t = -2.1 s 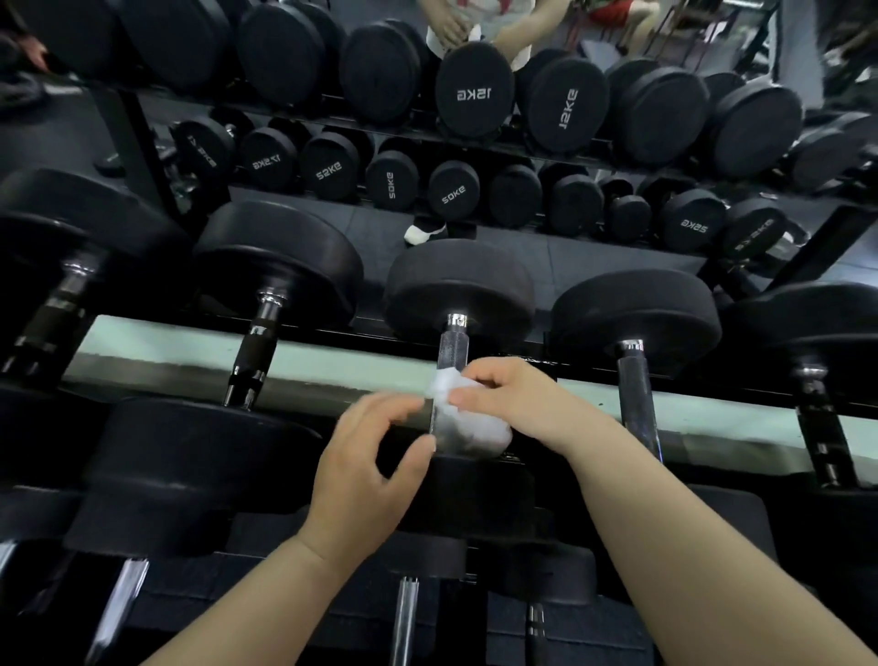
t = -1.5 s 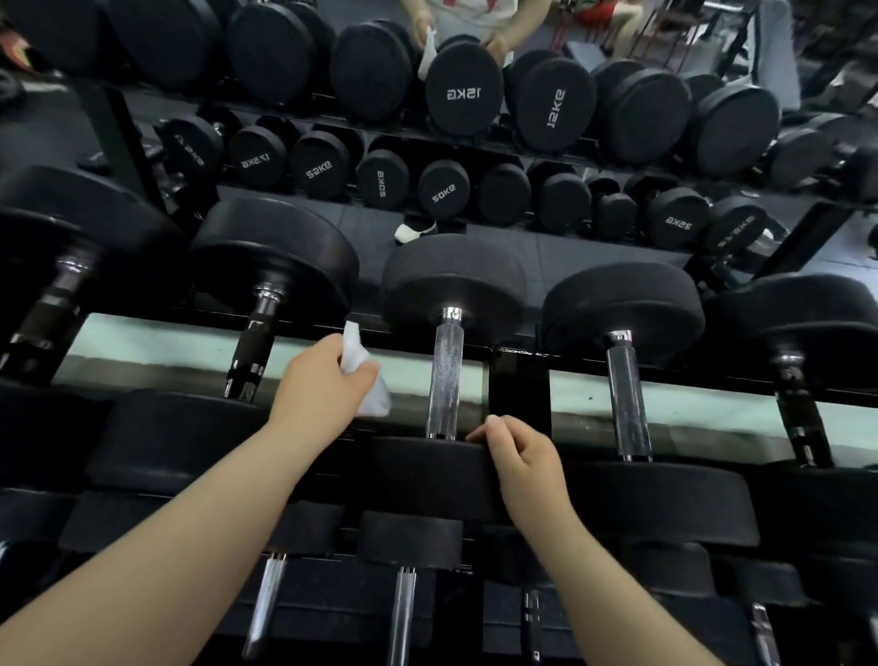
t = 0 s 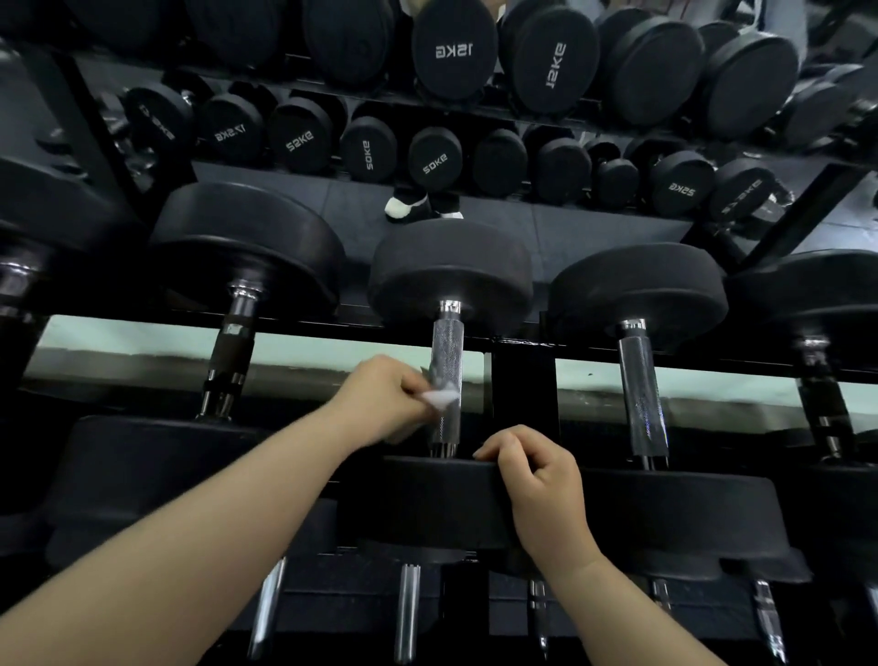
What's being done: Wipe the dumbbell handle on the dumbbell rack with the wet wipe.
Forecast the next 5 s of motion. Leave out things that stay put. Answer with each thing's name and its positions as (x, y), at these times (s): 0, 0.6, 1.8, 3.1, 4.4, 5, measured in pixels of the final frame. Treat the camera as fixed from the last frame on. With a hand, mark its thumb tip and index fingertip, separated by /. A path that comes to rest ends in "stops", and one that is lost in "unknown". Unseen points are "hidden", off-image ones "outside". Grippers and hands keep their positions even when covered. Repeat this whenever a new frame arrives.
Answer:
white wet wipe: (432, 404) (437, 368) (410, 342) (409, 362) (237, 356) (227, 343)
left hand: (455, 394)/(433, 416) (434, 374)/(443, 368) (416, 329)/(427, 332) (409, 371)/(421, 352) (80, 424)/(92, 428) (87, 437)/(85, 418)
right hand: (503, 442)/(474, 466) (504, 444)/(472, 462) (507, 446)/(476, 466) (503, 443)/(476, 467) (257, 351)/(240, 335) (244, 328)/(239, 276)

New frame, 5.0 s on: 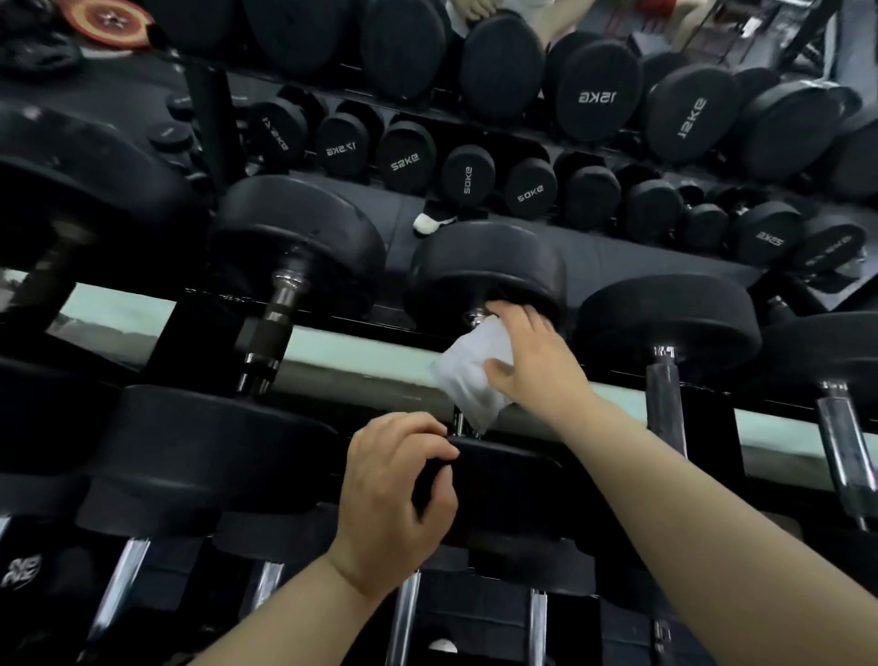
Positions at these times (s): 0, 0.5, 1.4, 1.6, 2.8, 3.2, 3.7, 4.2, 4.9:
white wet wipe: (473, 369) (470, 356) (444, 405) (460, 359) (484, 386) (483, 380) (481, 405) (501, 381) (440, 362)
left hand: (445, 455)/(453, 439) (438, 456)/(451, 432) (435, 457)/(448, 432) (437, 458)/(450, 433) (438, 460)/(451, 436) (443, 455)/(464, 414) (441, 455)/(465, 413) (461, 425)/(462, 380) (435, 356)/(437, 346)
right hand: (494, 358)/(488, 308) (455, 381)/(458, 367) (453, 406)/(443, 407) (463, 350)/(448, 351) (479, 385)/(474, 370) (477, 386)/(482, 376) (473, 401)/(480, 398) (506, 367)/(504, 356) (518, 405)/(503, 416)

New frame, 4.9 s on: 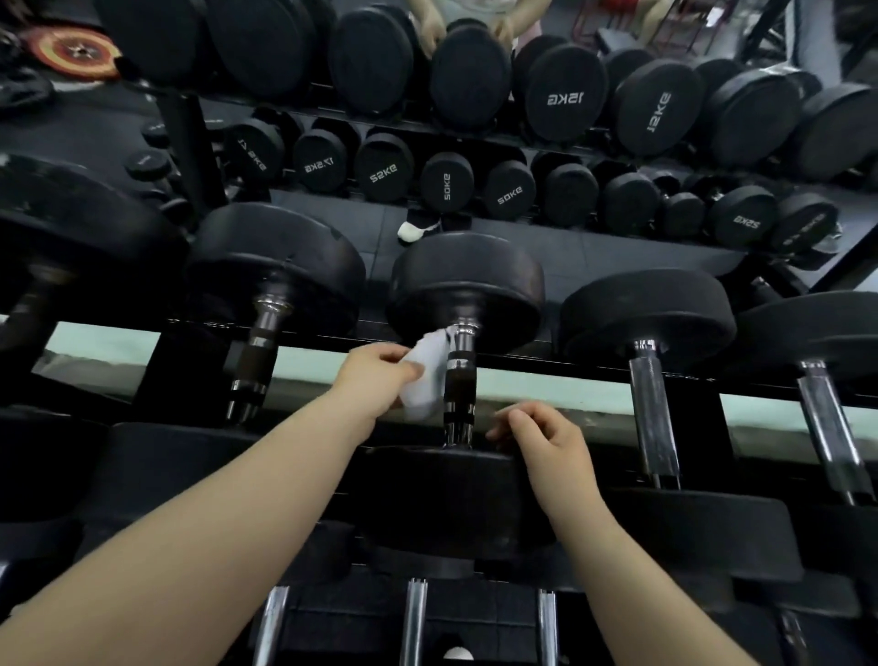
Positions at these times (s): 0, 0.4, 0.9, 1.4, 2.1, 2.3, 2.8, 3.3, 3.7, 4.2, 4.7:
white wet wipe: (427, 372) (431, 406) (443, 377) (433, 404) (431, 412) (433, 397) (425, 408) (432, 383) (415, 390) (327, 435) (318, 371)
left hand: (421, 367)/(423, 357) (453, 408)/(452, 398) (457, 370)/(451, 361) (445, 393)/(439, 386) (444, 399)/(445, 388) (438, 375)/(444, 371) (435, 390)/(445, 368) (441, 374)/(446, 349) (405, 368)/(414, 350) (302, 391)/(313, 390) (131, 427)/(157, 397)
right hand: (504, 409)/(489, 421) (508, 416)/(489, 431) (508, 417)/(491, 433) (507, 419)/(489, 434) (507, 418)/(488, 433) (508, 417)/(490, 435) (508, 419)/(489, 434) (507, 417)/(491, 434) (505, 417)/(491, 430) (343, 423)/(332, 422) (339, 358)/(317, 358)

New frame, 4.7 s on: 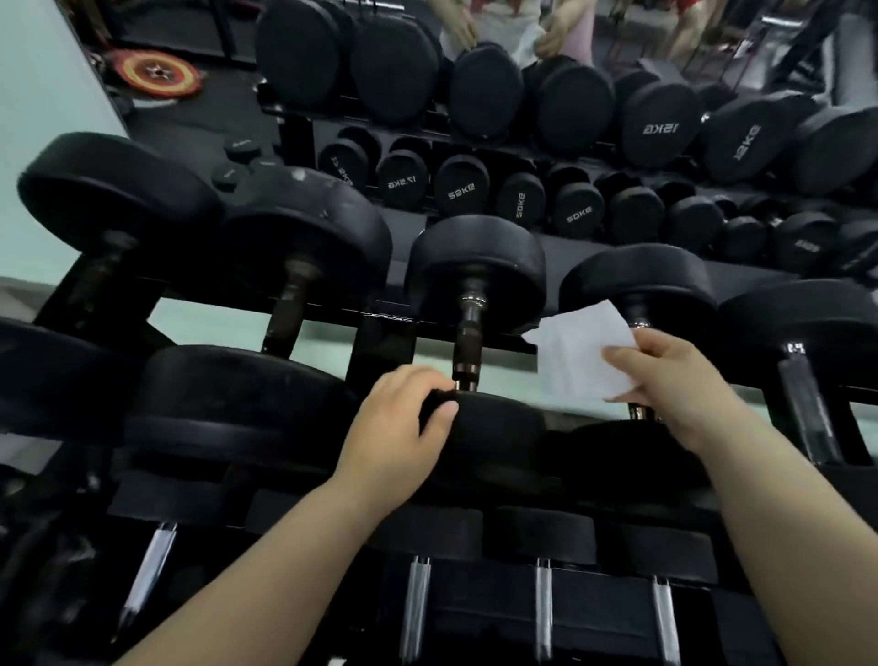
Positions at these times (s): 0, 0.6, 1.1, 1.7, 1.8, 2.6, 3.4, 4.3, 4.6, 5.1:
white wet wipe: (582, 353) (458, 346) (447, 370) (453, 314) (453, 336) (486, 362) (482, 378) (447, 341) (433, 333) (462, 340)
left hand: (453, 389)/(458, 368) (448, 387)/(456, 377) (448, 388)/(456, 377) (447, 387)/(455, 377) (446, 388)/(452, 376) (445, 389)/(456, 379) (445, 388)/(456, 378) (446, 346)/(448, 324) (434, 329)/(429, 318) (463, 361)/(464, 349)
right hand: (596, 343)/(589, 341) (455, 375)/(473, 387) (469, 385)/(465, 390) (457, 323)/(458, 329) (460, 345)/(458, 349) (485, 370)/(490, 368) (480, 377)/(484, 389) (473, 346)/(470, 327) (504, 367)/(491, 373) (510, 373)/(496, 377)

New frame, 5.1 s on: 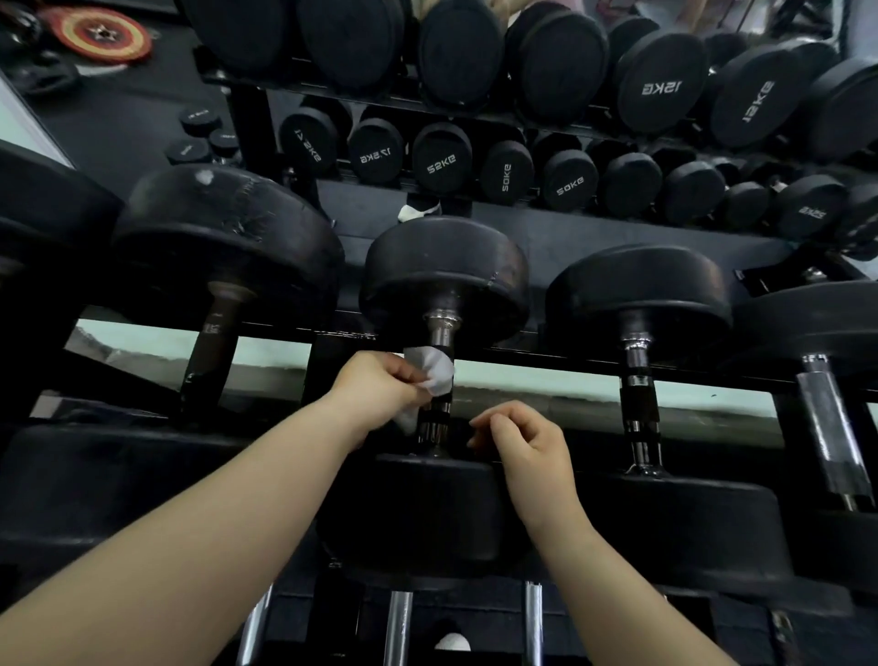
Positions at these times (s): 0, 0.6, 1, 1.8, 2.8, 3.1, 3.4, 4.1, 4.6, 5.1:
white wet wipe: (429, 372) (429, 358) (426, 355) (407, 383) (401, 420) (397, 390) (383, 380) (354, 383) (188, 329) (173, 315)
left hand: (432, 395)/(432, 385) (437, 363)/(438, 349) (434, 365)/(434, 352) (423, 356)/(432, 351) (401, 403)/(428, 391) (400, 374)/(417, 347) (366, 372)/(366, 317) (85, 449)/(136, 412) (58, 431)/(84, 424) (47, 429)/(48, 416)
right hand: (488, 416)/(469, 430) (490, 417)/(470, 432) (490, 416)/(471, 432) (490, 417)/(470, 432) (488, 416)/(469, 431) (488, 419)/(471, 433) (480, 406)/(478, 382) (361, 379)/(343, 375) (192, 348)/(193, 327) (167, 336)/(182, 345)

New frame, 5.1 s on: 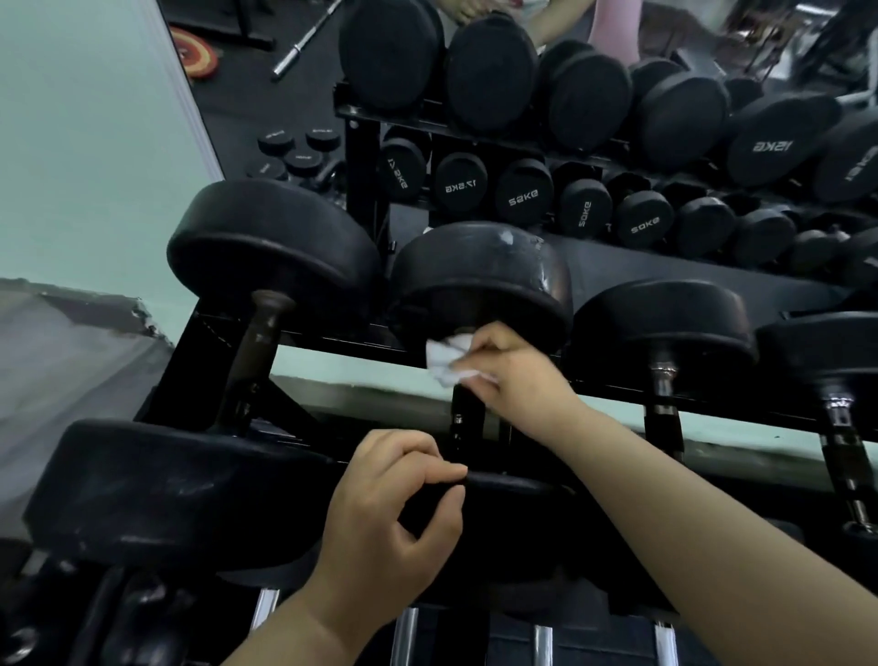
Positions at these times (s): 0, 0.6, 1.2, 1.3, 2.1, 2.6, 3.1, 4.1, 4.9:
white wet wipe: (451, 360) (450, 373) (442, 427) (446, 393) (491, 410) (489, 411) (497, 377) (468, 405) (453, 396)
left hand: (459, 476)/(464, 465) (445, 472)/(454, 463) (445, 474)/(457, 463) (444, 474)/(456, 464) (443, 475)/(460, 462) (442, 473)/(456, 462) (443, 475)/(460, 462) (458, 392)/(433, 385) (463, 408)/(460, 407)
right hand: (455, 381)/(451, 388) (457, 383)/(449, 379) (461, 435)/(462, 436) (453, 397)/(459, 401) (480, 414)/(498, 432) (490, 413)/(491, 423) (491, 376)/(491, 373) (477, 385)/(467, 381) (524, 423)/(509, 439)

